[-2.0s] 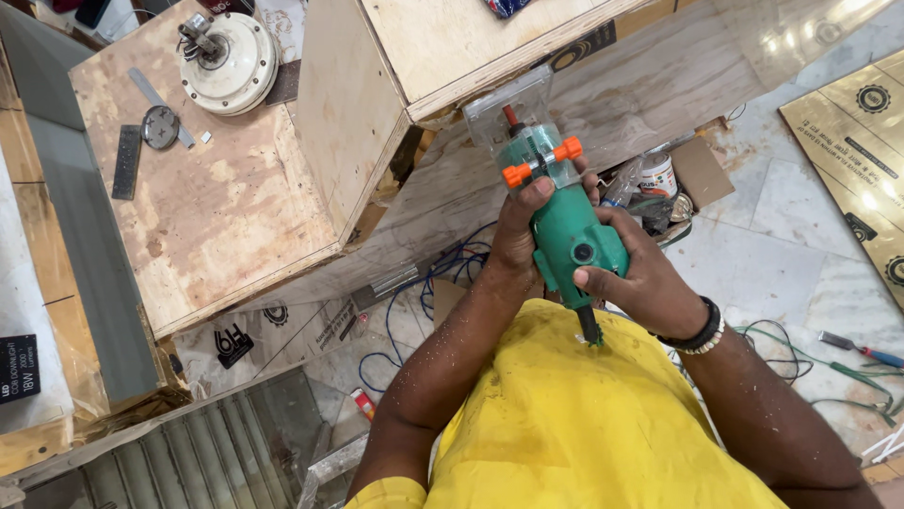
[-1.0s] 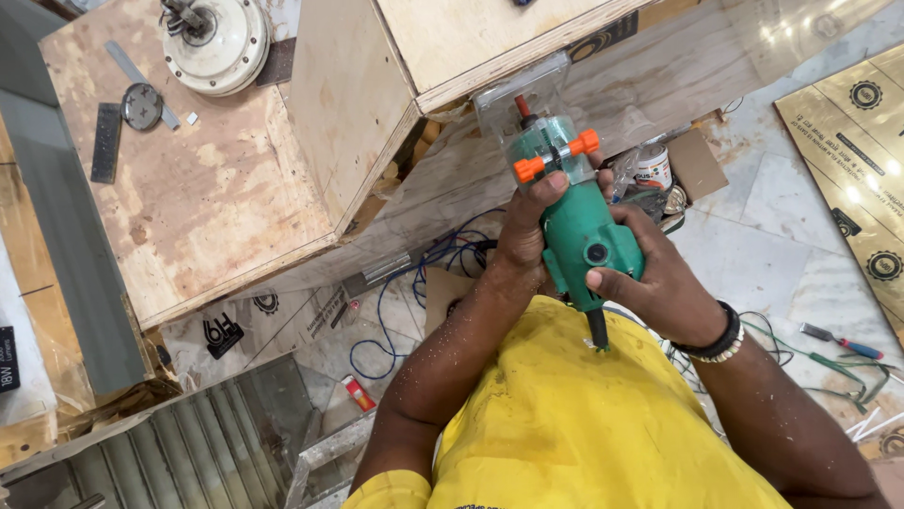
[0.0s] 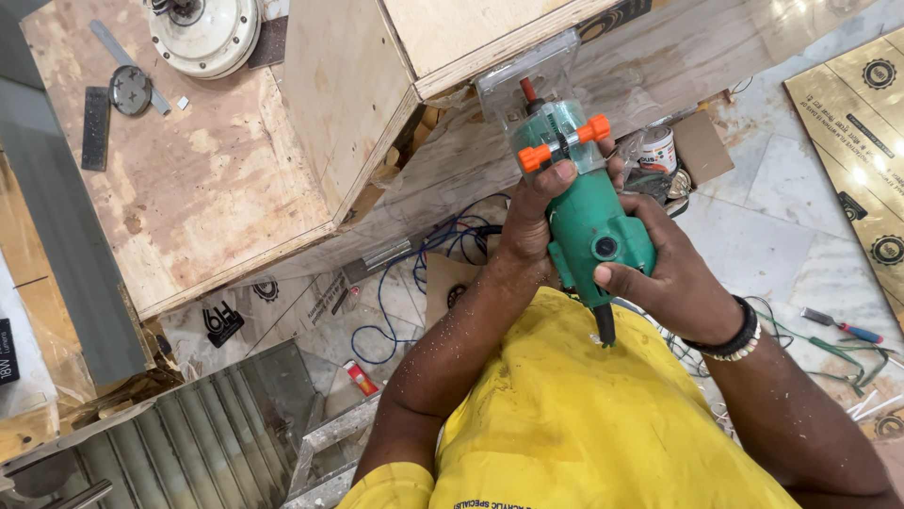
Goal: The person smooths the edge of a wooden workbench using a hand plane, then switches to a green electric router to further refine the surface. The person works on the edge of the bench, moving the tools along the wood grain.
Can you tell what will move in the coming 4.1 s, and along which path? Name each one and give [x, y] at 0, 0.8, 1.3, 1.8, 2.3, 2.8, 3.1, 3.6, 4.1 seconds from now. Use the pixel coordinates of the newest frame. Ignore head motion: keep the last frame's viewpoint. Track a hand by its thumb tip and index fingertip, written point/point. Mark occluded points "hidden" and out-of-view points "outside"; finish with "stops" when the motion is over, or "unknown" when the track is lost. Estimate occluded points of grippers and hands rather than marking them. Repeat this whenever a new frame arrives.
green electric trim router: [582, 199] [558, 175] [540, 192] [525, 201] [524, 202] [550, 271] [575, 324] [597, 319] [594, 317]
left hand: [568, 171]/[600, 140] [544, 150]/[577, 126] [522, 168]/[552, 135] [504, 178]/[537, 148] [505, 184]/[541, 154] [543, 256]/[569, 224] [559, 301]/[550, 249] [376, 81]/outside [380, 106]/[404, 42]
right hand: [595, 274]/[600, 212] [578, 266]/[586, 191] [563, 272]/[570, 198] [547, 271]/[553, 205] [543, 271]/[548, 213] [571, 316]/[561, 248] [589, 353]/[564, 317] [596, 353]/[575, 319] [597, 354]/[571, 317]

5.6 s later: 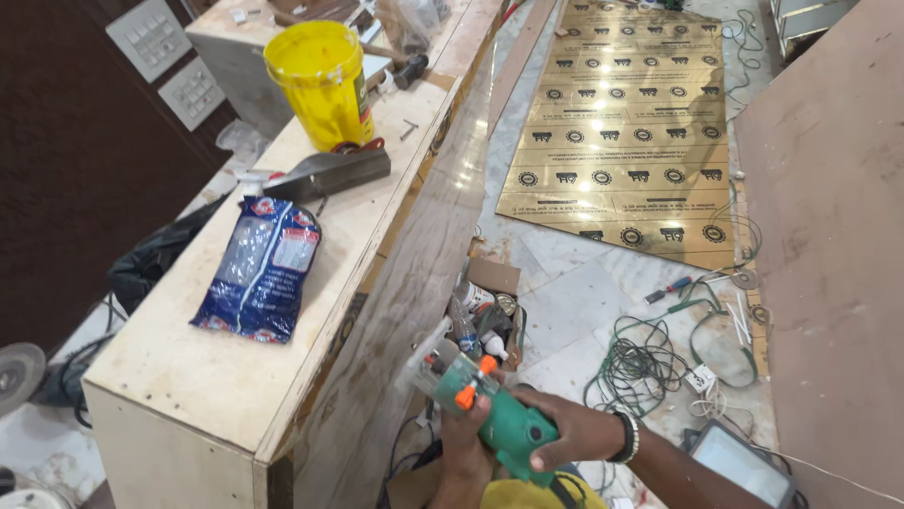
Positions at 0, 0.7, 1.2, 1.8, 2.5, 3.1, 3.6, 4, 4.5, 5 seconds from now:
green electric trim router: [492, 406] [483, 420] [470, 421] [470, 417] [460, 421] [464, 424] [466, 427] [467, 430] [475, 440] [476, 449]
left hand: [485, 404]/[481, 369] [464, 425]/[467, 376] [450, 431]/[460, 381] [449, 429]/[463, 378] [442, 431]/[452, 383] [449, 435]/[455, 386] [450, 439]/[456, 387] [450, 440]/[459, 388] [457, 453]/[463, 396] [458, 459]/[461, 397]
right hand: [531, 462]/[498, 406] [520, 475]/[492, 397] [515, 475]/[488, 395] [516, 471]/[485, 393] [507, 475]/[472, 409] [515, 480]/[478, 411] [516, 484]/[481, 406] [515, 487]/[482, 410] [518, 504]/[483, 421] outside/[486, 428]

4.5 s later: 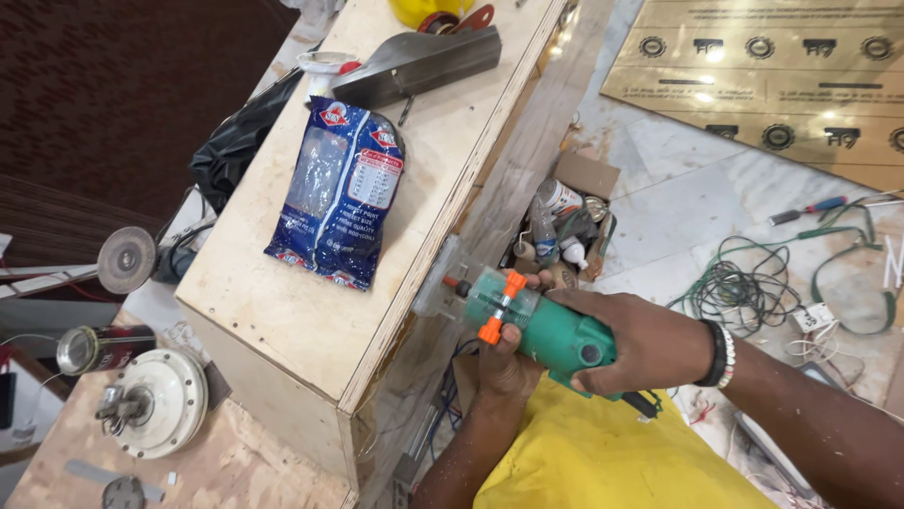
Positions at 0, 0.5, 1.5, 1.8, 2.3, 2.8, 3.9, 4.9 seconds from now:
green electric trim router: [533, 321] [534, 329] [535, 329] [535, 330] [535, 329] [537, 328] [543, 334] [580, 366]
left hand: [513, 333]/[517, 276] [515, 339]/[515, 278] [517, 339]/[519, 279] [520, 339]/[519, 281] [518, 339]/[518, 280] [520, 340]/[519, 280] [525, 347]/[523, 283] [570, 372]/[562, 317]
right hand: [581, 384]/[541, 302] [581, 393]/[544, 309] [582, 395]/[547, 316] [587, 393]/[548, 313] [588, 393]/[547, 300] [591, 394]/[548, 303] [589, 401]/[550, 310] [617, 419]/[583, 343]

